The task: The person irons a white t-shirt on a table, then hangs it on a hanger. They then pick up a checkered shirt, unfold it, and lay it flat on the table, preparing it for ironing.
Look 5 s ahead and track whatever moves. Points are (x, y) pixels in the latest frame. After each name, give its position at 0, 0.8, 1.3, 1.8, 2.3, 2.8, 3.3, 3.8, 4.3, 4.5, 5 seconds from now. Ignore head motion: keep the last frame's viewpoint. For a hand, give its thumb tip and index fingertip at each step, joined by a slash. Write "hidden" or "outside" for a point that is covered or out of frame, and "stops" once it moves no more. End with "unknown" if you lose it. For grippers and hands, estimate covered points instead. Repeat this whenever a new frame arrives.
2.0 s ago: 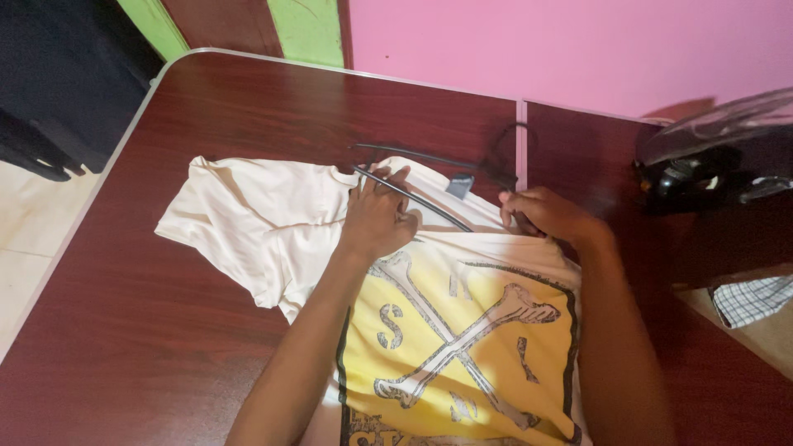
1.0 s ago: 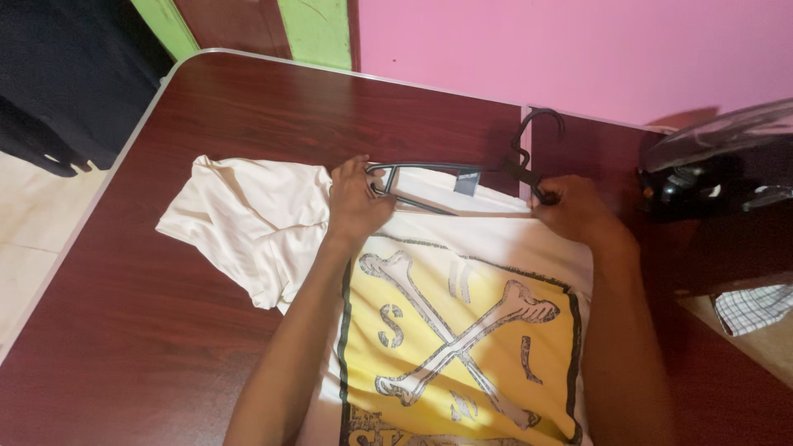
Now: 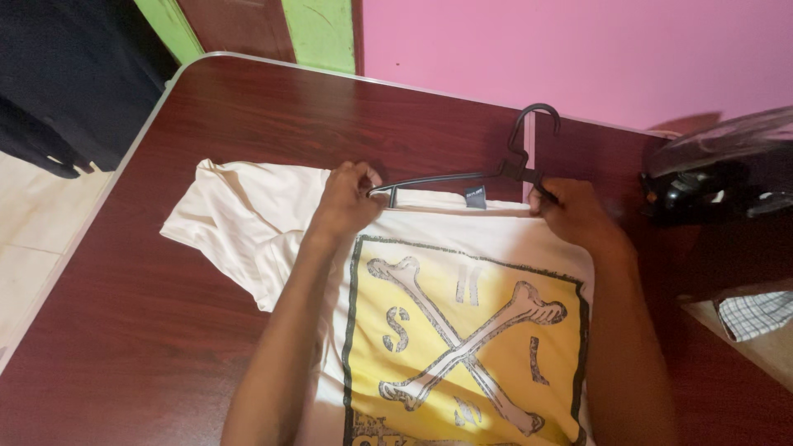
black plastic hanger: (512, 170) (526, 156) (527, 163) (476, 186) (466, 183) (451, 184) (445, 186) (451, 178) (454, 188) stops
left hand: (383, 200)/(374, 190) (364, 182)/(365, 183) (357, 170)/(361, 174) (393, 178)/(393, 170) (408, 207)/(416, 185) (402, 204)/(397, 192) (394, 208)/(399, 187) (394, 206)/(396, 194) (378, 205)/(390, 196) (389, 203)/(397, 182) (415, 208)/(411, 191)
right hand: (544, 204)/(540, 207) (550, 185)/(558, 189) (546, 186)/(550, 195) (511, 213)/(501, 212) (517, 206)/(504, 187) (550, 186)/(546, 173) (486, 212)/(483, 198) (491, 198)/(492, 190) (492, 211)/(490, 203) (483, 219)/(481, 209) (497, 181)/(500, 171)

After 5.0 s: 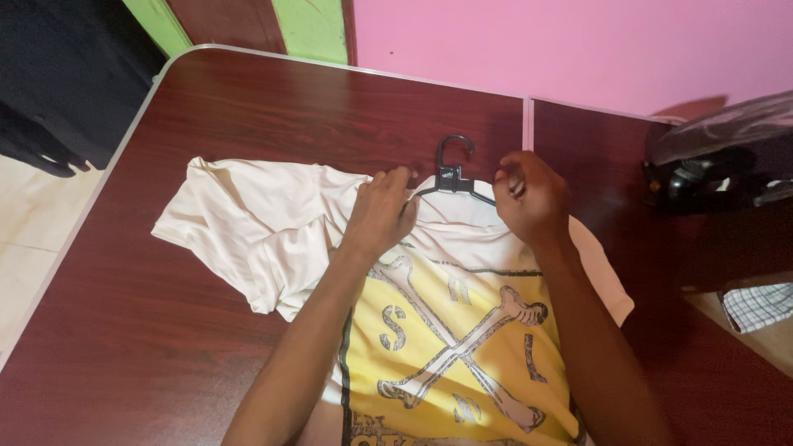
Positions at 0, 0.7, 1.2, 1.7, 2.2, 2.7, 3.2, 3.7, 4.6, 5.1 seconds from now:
white t-shirt with yellow crossbones print: (447, 331) (449, 326) (448, 324) (450, 322) (443, 288) (404, 310) (180, 391) outside outside outside
black plastic hanger: (454, 183) (459, 177) (460, 176) (459, 174) (449, 169) (409, 187) (199, 206) outside outside outside
left hand: (416, 200)/(413, 183) (417, 197)/(410, 194) (420, 194)/(412, 192) (417, 198)/(411, 192) (405, 195)/(405, 188) (362, 210)/(359, 201) (39, 257)/(38, 254) outside unknown
right hand: (501, 173)/(505, 162) (481, 195)/(490, 185) (481, 195)/(488, 186) (480, 193)/(486, 184) (476, 189)/(485, 179) (441, 211)/(449, 200) (277, 234)/(292, 218) outside outside outside

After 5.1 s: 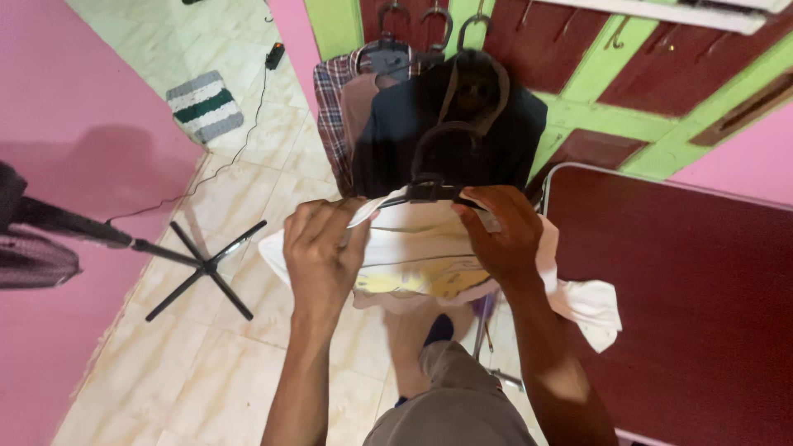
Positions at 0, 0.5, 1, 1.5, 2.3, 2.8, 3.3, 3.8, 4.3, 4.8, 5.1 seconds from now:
white t-shirt with yellow crossbones print: (419, 266) (384, 226) (376, 198) (434, 215) (471, 220) (467, 226) (466, 221) (466, 218) (479, 197) stops
black plastic hanger: (429, 191) (388, 142) (408, 117) (477, 138) (523, 159) (513, 159) (508, 157) (506, 157) (544, 147) stops
left hand: (372, 216)/(363, 200) (359, 156)/(351, 137) (348, 91)/(349, 73) (416, 87)/(419, 69) (488, 132)/(486, 123) (483, 130)/(487, 118) (473, 136)/(479, 121) (477, 150)/(481, 126) (495, 201)/(504, 174) (566, 275)/(584, 246) (660, 407)/(692, 381)
right hand: (460, 206)/(470, 192) (442, 132)/(452, 114) (434, 105)/(445, 90) (497, 126)/(514, 109) (551, 143)/(562, 130) (541, 154)/(546, 141) (547, 149)/(549, 137) (561, 150)/(561, 136) (583, 209)/(584, 194) (647, 316)/(668, 305) outside

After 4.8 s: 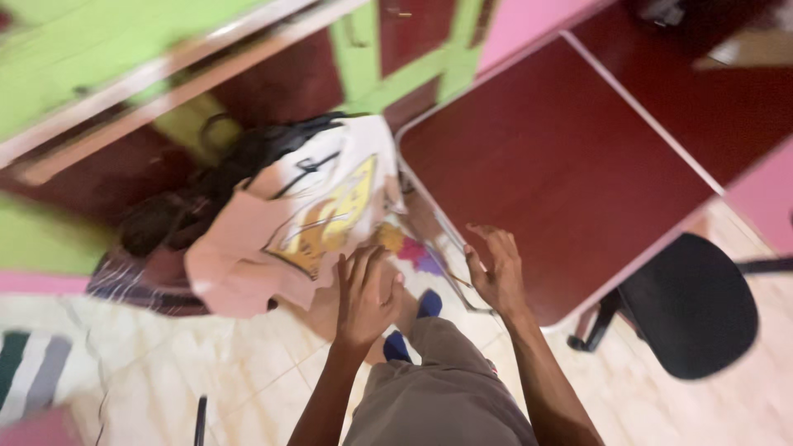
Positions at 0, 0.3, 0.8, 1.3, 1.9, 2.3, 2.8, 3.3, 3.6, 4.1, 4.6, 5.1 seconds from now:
left hand: (398, 277)/(387, 249) (523, 303)/(520, 271) (754, 337)/(764, 300) outside outside (771, 206)/(763, 172) (759, 192)/(748, 159) (730, 148)/(710, 122) (709, 135)/(692, 112) (704, 124)/(686, 105) (708, 130)/(694, 111) (710, 122)/(698, 105)
right hand: (467, 248)/(471, 228) (591, 289)/(602, 269) outside outside outside outside outside (782, 123)/(792, 92) (741, 108)/(738, 83) (713, 106)/(705, 83) (725, 104)/(717, 82) (726, 107)/(718, 85)

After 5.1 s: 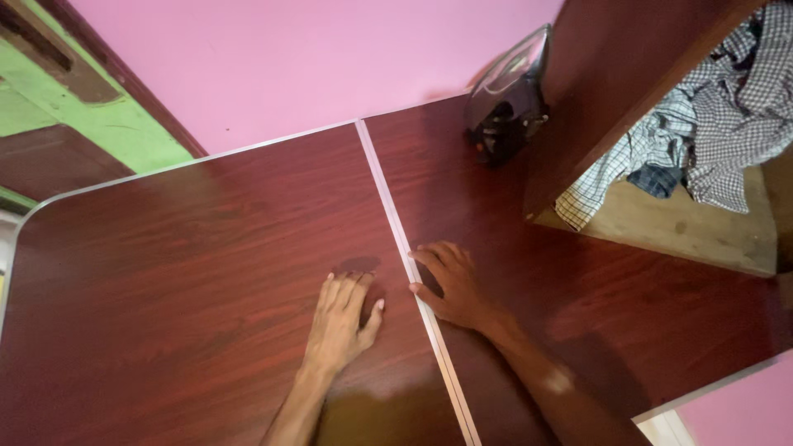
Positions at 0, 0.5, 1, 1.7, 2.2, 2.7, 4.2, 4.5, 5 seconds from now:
white plaid long-sleeve shirt: (626, 161) (626, 161) (626, 161) (626, 161) (626, 161) (729, 173) (729, 244) (746, 290) (659, 257)
dark gingham checkered shirt: (741, 118) (741, 118) (741, 118) (741, 118) (741, 118) (741, 118) (741, 118) outside outside
left hand: (378, 304)/(369, 274) (394, 313)/(371, 270) (391, 296)/(373, 261) (393, 303)/(379, 264) (545, 315)/(542, 269) (626, 282)/(626, 248) (596, 271)/(599, 261) (585, 313)/(574, 301) (604, 280)/(633, 239)
right hand: (413, 287)/(412, 253) (442, 271)/(453, 235) (438, 259)/(451, 227) (521, 233)/(531, 222) (575, 252)/(594, 227) (613, 248)/(621, 235) (711, 234)/(717, 232) (711, 222)/(763, 209) (697, 220)/(737, 204)

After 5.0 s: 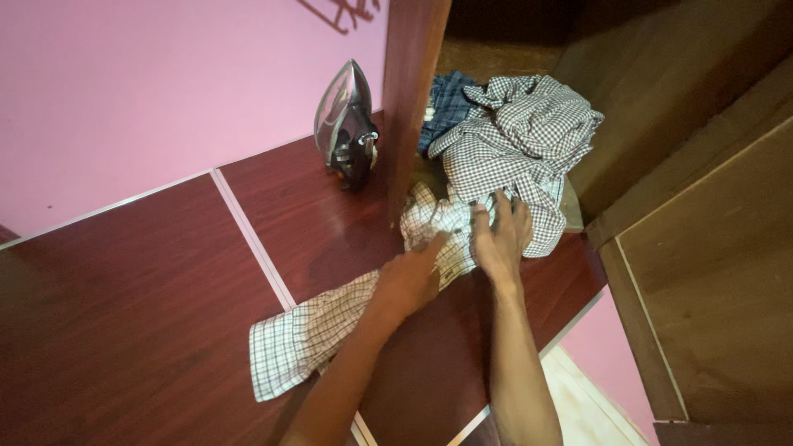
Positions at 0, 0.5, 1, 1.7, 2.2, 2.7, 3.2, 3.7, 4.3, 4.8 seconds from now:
white plaid long-sleeve shirt: (428, 242) (397, 289) (371, 299) (274, 370) (257, 400) outside outside outside outside outside
dark gingham checkered shirt: (523, 146) (538, 180) (507, 182) (459, 226) stops
left hand: (433, 275)/(442, 236) (318, 347)/(345, 310) (368, 332)/(352, 269) (298, 350)/(264, 307) (274, 375)/(236, 332) (207, 427)/(161, 392) (210, 440)/(172, 416) outside outside outside/(118, 397)
right hand: (476, 208)/(498, 189) (518, 204)/(560, 197) (458, 213)/(469, 224) (363, 281)/(359, 244) (329, 342)/(327, 306) (313, 370)/(305, 330) (303, 376)/(297, 347) (313, 286)/(316, 291) (362, 225)/(364, 226) (287, 406)/(263, 353)

